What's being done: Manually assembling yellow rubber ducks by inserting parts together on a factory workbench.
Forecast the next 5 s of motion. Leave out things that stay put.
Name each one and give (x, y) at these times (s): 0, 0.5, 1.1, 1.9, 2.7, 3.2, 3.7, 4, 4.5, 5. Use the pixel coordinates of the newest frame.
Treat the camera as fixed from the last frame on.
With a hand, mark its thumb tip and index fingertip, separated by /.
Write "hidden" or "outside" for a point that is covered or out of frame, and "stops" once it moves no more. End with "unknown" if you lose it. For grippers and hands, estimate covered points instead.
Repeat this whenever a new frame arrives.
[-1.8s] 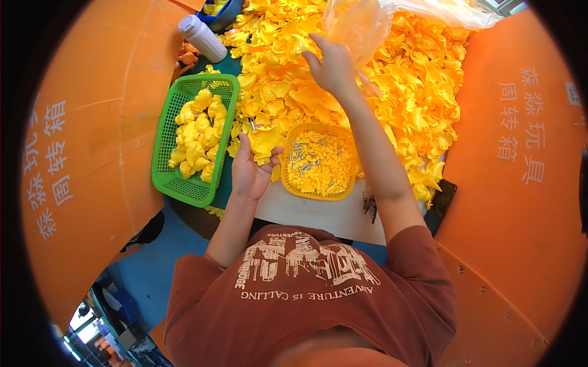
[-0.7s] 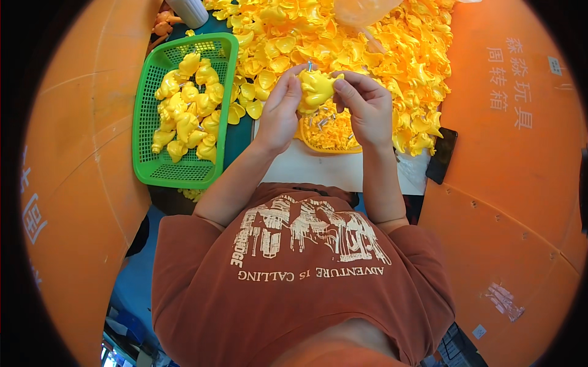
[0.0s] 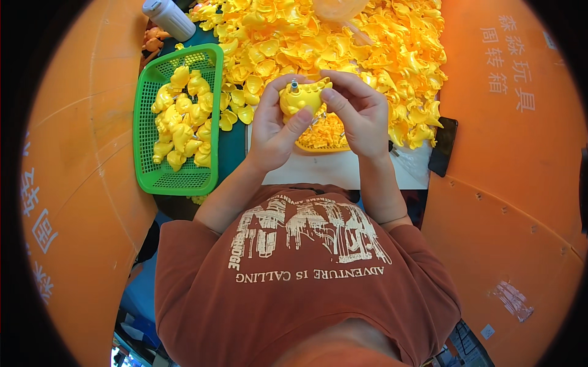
yellow duck body shell with metal pin: (301, 95) (306, 98) (312, 95) (320, 91) (311, 89) (312, 91) (311, 91) (314, 82) (306, 84) (301, 87)
yellow duck half shell: (302, 103) (306, 106) (313, 100) (322, 93) (314, 91) (316, 95) (313, 96) (316, 86) (308, 87) (304, 90)
left hand: (309, 111)/(299, 77) (300, 111)/(300, 73) (319, 112)/(313, 73) (320, 108)/(313, 72) (307, 101)/(306, 72) (308, 101)/(304, 70) (299, 95)/(306, 71) (296, 81)/(303, 67) (303, 93)/(296, 66) (294, 101)/(289, 67)
right hand: (327, 93)/(328, 72) (329, 100)/(328, 86) (340, 93)/(326, 78) (325, 102)/(321, 69) (317, 109)/(317, 71) (310, 121)/(334, 58) (300, 122)/(330, 66) (310, 110)/(317, 68) (313, 105)/(317, 63) (305, 112)/(309, 67)

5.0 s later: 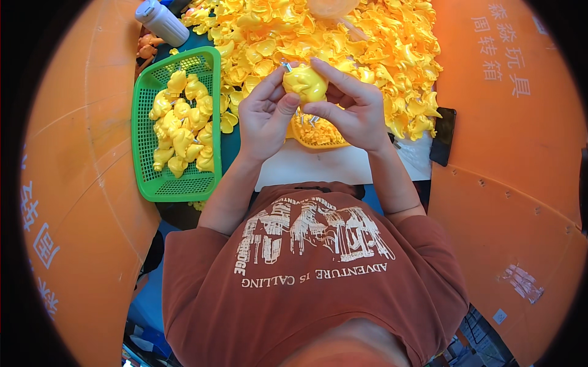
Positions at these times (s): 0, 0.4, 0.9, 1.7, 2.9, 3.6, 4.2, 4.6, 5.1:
yellow duck body shell with metal pin: (304, 83) (305, 84) (307, 84) (308, 97) (313, 122) (315, 107) (321, 101) (326, 88) (332, 93)
yellow duck half shell: (307, 86) (308, 88) (309, 90) (310, 103) (313, 129) (314, 114) (322, 107) (332, 91) (339, 94)
left hand: (299, 98)/(290, 64) (302, 95)/(295, 66) (305, 97)/(299, 62) (319, 109)/(300, 75) (329, 144)/(308, 93) (329, 127)/(309, 84) (330, 118)/(314, 78) (339, 117)/(316, 70) (327, 120)/(328, 86)
right hand: (310, 109)/(311, 63) (323, 98)/(322, 60) (335, 77)/(319, 63) (332, 96)/(326, 77) (339, 141)/(333, 115) (344, 109)/(333, 92) (341, 103)/(337, 86) (353, 88)/(351, 57) (336, 126)/(343, 71)

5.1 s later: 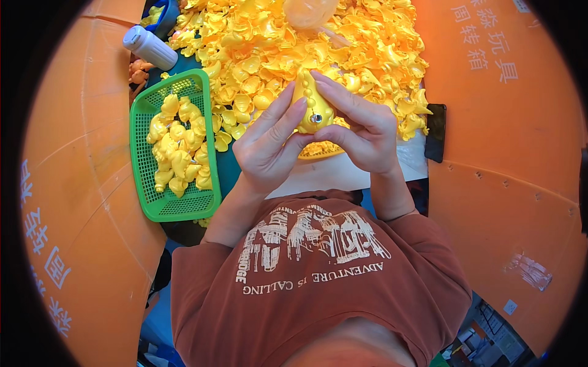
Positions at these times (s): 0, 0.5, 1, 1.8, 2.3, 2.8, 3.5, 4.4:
yellow duck body shell with metal pin: (311, 106) (307, 121) (307, 133) (311, 147) (318, 145) (318, 142) (285, 102) (284, 95)
yellow duck half shell: (318, 106) (315, 121) (313, 133) (316, 147) (324, 146) (322, 145) (287, 104) (283, 97)
left hand: (311, 132)/(305, 100) (315, 146)/(312, 114) (319, 157)/(334, 139) (321, 167)/(320, 114) (316, 164)/(329, 144) (309, 165)/(324, 122) (261, 81)/(302, 85) (271, 72)/(296, 70)
right hand: (318, 137)/(319, 83) (321, 152)/(319, 102) (329, 140)/(310, 111) (332, 152)/(317, 130) (334, 129)/(316, 120) (331, 112)/(319, 107) (329, 69)/(317, 83) (293, 116)/(288, 60)

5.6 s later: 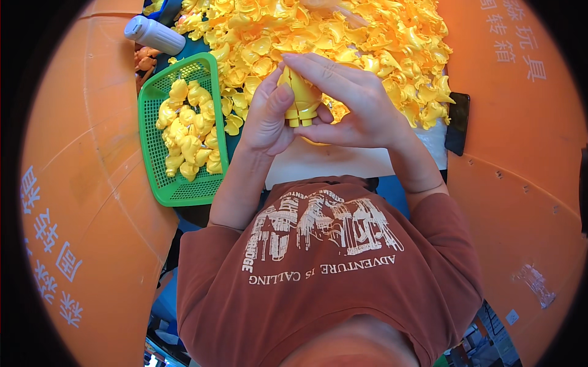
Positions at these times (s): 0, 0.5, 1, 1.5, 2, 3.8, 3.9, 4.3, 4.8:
yellow duck body shell with metal pin: (300, 96) (301, 104) (308, 102) (288, 85) (311, 79) (274, 87) (267, 86) (169, 111) (169, 111)
yellow duck half shell: (296, 99) (296, 107) (303, 105) (287, 90) (310, 84) (274, 89) (267, 88) (169, 111) (169, 111)
left hand: (280, 88)/(311, 64) (266, 83)/(318, 76) (285, 79)/(325, 77) (249, 76)/(296, 65) (296, 91)/(299, 56) (273, 77)/(269, 84) (272, 78)/(264, 83) (226, 79)/(195, 71) (291, 102)/(275, 84)
right hand: (303, 124)/(287, 60) (305, 105)/(289, 84) (310, 111)/(299, 91) (313, 89)/(316, 71) (339, 70)/(348, 79) (285, 93)/(292, 79) (283, 96)/(288, 79) (338, 77)/(342, 69) (382, 43)/(386, 33)

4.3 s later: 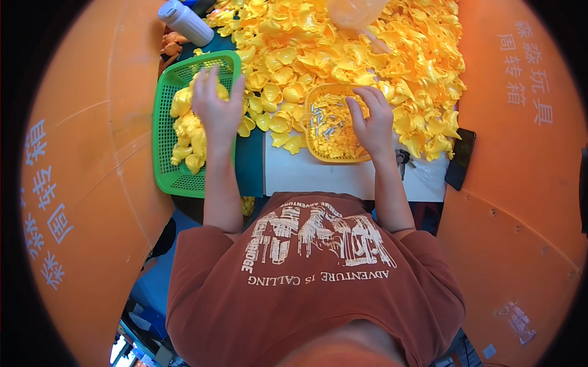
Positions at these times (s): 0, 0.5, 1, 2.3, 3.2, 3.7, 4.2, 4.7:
yellow duck half shell: hidden hidden (421, 46) (301, 116) (311, 109) (315, 109) (313, 102) (288, 97)
left hand: (248, 81)/(219, 67) (306, 115)/(294, 95) (315, 110)/(309, 94) (295, 110)/(297, 106) (317, 108)/(311, 97) (318, 105)/(319, 101) (317, 105)/(320, 100) (295, 95)/(292, 89)
right hand: (354, 99)/(360, 92) (402, 72)/(407, 63) (415, 47)/(414, 39) (332, 115)/(330, 111) (334, 114)/(342, 111) (334, 107)/(337, 102) (329, 107)/(331, 101) (324, 100)/(325, 91)

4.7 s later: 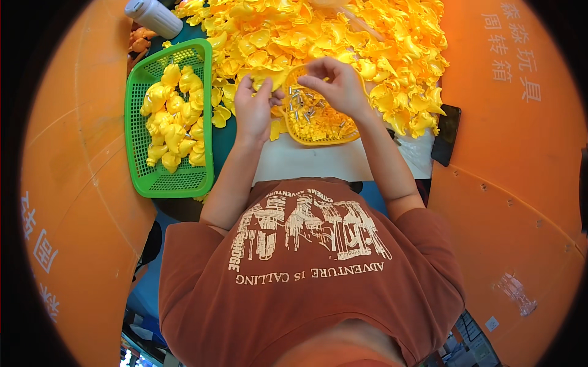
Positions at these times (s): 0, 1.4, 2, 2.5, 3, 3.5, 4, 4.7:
yellow duck half shell: (264, 81) (293, 78) (280, 91) (256, 90) (286, 73) (296, 72) (295, 74) (278, 75)
small metal pin: hidden hidden (267, 79) (246, 75) (281, 56) (292, 56) (292, 57) (276, 66)
small yellow rounded plastic insert: hidden hidden hidden (262, 36) (298, 74) (299, 73) (298, 75) hidden
left hand: (270, 78)/(267, 73) (293, 76)/(292, 68) (278, 92)/(276, 81) (237, 85)/(252, 77) (267, 63)/(286, 50) (278, 63)/(299, 51) (278, 64)/(298, 50) (267, 74)/(292, 62)
right hand: (302, 80)/(302, 72) (312, 72)/(313, 69) (269, 72)/(273, 70) (257, 39)/(263, 31) (299, 83)/(296, 60) (303, 77)/(304, 53) (302, 78)/(302, 60) (279, 83)/(283, 76)

